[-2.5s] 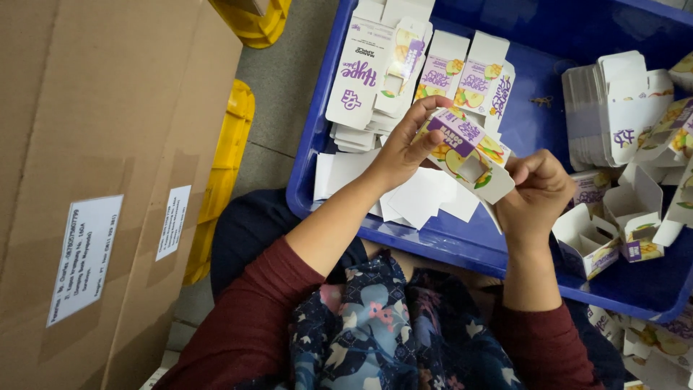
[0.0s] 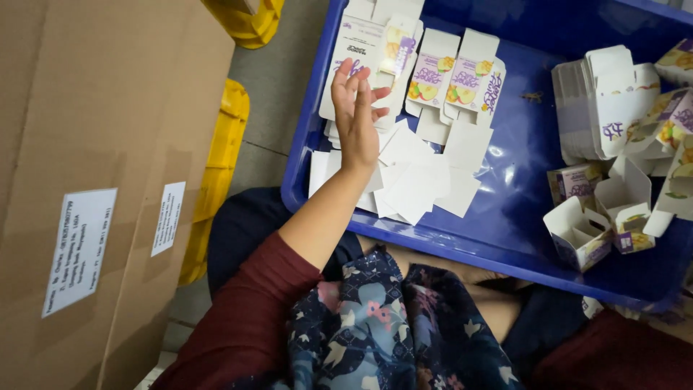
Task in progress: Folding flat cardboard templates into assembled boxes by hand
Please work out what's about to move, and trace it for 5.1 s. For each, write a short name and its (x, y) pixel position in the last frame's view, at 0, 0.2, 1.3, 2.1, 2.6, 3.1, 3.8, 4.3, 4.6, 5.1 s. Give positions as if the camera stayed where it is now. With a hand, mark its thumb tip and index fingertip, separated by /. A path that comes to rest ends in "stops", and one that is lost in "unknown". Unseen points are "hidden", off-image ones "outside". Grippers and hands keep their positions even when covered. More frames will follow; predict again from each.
white and purple mango apple carton: (473, 89) (473, 89) (475, 84) (459, 133) (445, 139) (451, 137) (459, 144) (456, 153) (450, 157) (449, 173)
left hand: (361, 86)/(350, 61) (362, 85)/(351, 60) (439, 133)/(420, 77) (455, 162)/(438, 84) (441, 125)/(432, 129) (430, 119)/(426, 73) (453, 143)/(448, 83) (458, 160)/(460, 107) (458, 158)/(457, 123) (460, 174)/(459, 141)

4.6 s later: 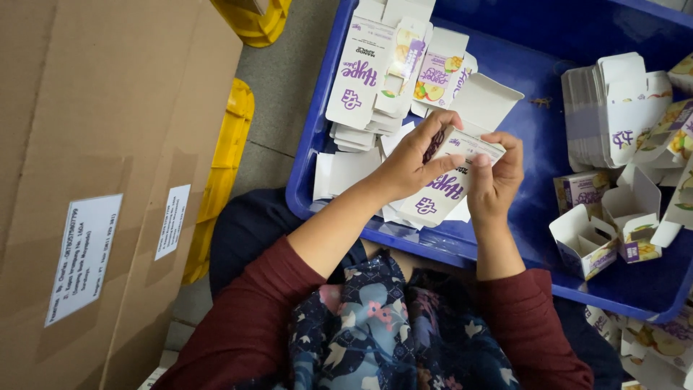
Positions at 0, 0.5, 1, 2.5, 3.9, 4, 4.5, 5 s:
white and purple mango apple carton: (455, 160) (453, 177) (447, 184) (438, 185) (520, 125) (511, 123) (431, 87) (425, 87)
left hand: (463, 161)/(461, 125) (464, 177)/(463, 143) (466, 184)/(467, 140) (463, 175)/(459, 115) (456, 184)/(456, 87) (460, 194)/(453, 86) (423, 109)/(407, 77) (418, 104)/(402, 75)
right hand: (480, 156)/(484, 138) (538, 141)/(527, 134) (504, 157)/(498, 133) (465, 163)/(466, 136) (487, 160)/(511, 131) (491, 160)/(505, 134) (443, 186)/(453, 153) (422, 203)/(435, 182)

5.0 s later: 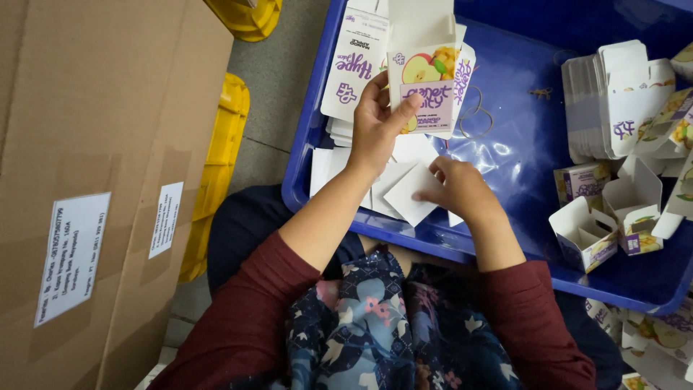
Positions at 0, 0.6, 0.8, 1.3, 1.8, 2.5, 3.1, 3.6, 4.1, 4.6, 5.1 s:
white and purple mango apple carton: (422, 85) (359, 56) (365, 59) (376, 65) (431, 91) (441, 92) (439, 98) (432, 93) (413, 79) (406, 83) (402, 89)
white cardboard insert: hidden hidden (398, 180) (418, 160) (461, 131) (473, 135) (440, 169) (449, 161) (451, 133) (455, 122) (457, 125)
left hand: (415, 101)/(399, 72) (357, 77)/(344, 50) (365, 79)/(350, 51) (370, 83)/(364, 55) (396, 92)/(430, 98) (401, 100)/(441, 104) (399, 104)/(435, 111) (399, 91)/(447, 96) (379, 90)/(428, 83) (375, 97)/(421, 83) (372, 93)/(432, 74)
right hand: (420, 202)/(434, 180) (391, 204)/(387, 167) (379, 222)/(370, 183) (452, 164)/(447, 140) (461, 145)/(458, 145) (476, 135)/(479, 128) (457, 144)/(455, 123) (476, 139)/(477, 129) (425, 160)/(434, 140) (440, 150)/(438, 143) (457, 144)/(450, 134)

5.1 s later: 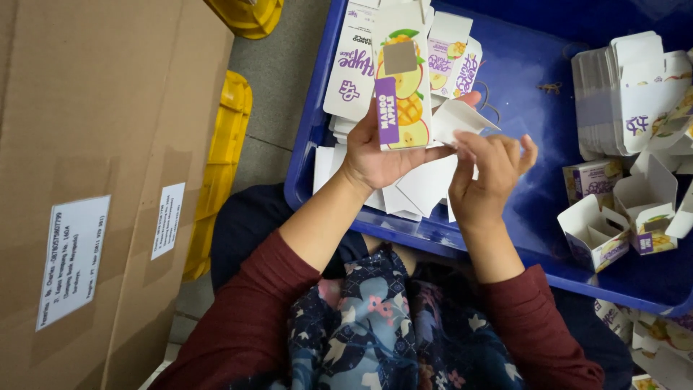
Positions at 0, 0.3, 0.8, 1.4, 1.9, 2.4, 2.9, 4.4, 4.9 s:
white and purple mango apple carton: (403, 87) (415, 93) (416, 88) (432, 87) (428, 98) (439, 116) (463, 139) (459, 143) (460, 145)
white cardboard insert: (459, 124) (467, 128) (462, 119) (475, 133) hidden hidden hidden (517, 152) (511, 154)
left hand: (373, 91)/(434, 72) (383, 95)/(444, 77) (384, 100)/(432, 85) (392, 98)/(436, 97) (388, 107)/(424, 102) (404, 121)/(432, 108) (422, 145)/(451, 133) (444, 173)/(450, 108) (446, 171)/(449, 109)
right hand: (459, 143)/(452, 132) (472, 142)/(454, 137) (428, 163)/(443, 111) (436, 148)/(448, 139) (503, 131)/(457, 119) (469, 140)/(451, 132) (475, 146)/(465, 145) (521, 160)/(525, 139) (521, 160)/(509, 149)

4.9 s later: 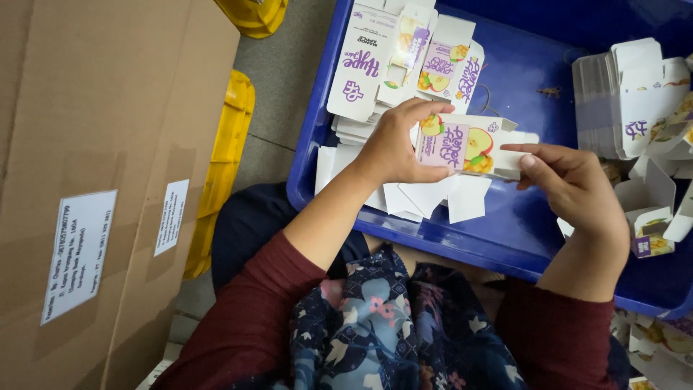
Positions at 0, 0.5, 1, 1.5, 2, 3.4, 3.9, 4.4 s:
white and purple mango apple carton: (462, 145) (465, 161) (464, 155) (462, 155) (459, 154) (494, 139) hidden hidden
left hand: (448, 171)/(451, 110) (451, 164)/(452, 121) (450, 159)/(450, 115) (446, 162)/(451, 115) (444, 159)/(449, 114) (447, 141)/(424, 64) (388, 95)/(378, 48) (375, 89)/(366, 47)
right hand: (523, 161)/(511, 150) (501, 170)/(489, 164) (499, 168)/(497, 158) (498, 166)/(494, 160) (476, 169)/(478, 156) (558, 156)/(558, 155) unknown

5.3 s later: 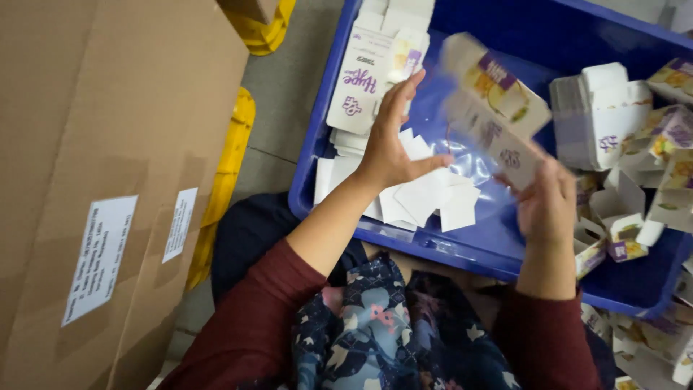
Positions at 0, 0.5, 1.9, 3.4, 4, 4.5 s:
white and purple mango apple carton: (496, 114) (454, 115) (460, 149) (447, 186) stops
left hand: (450, 159)/(415, 77) (433, 131)/(375, 64) (457, 153)/(454, 95) (458, 179)/(457, 139) (457, 173)/(459, 125) (456, 171)/(464, 140)
right hand: (546, 161)/(517, 144) (468, 168)/(467, 156) (471, 151)/(506, 113) (493, 157)/(483, 143) (492, 158)/(480, 149) (477, 158)/(477, 149)

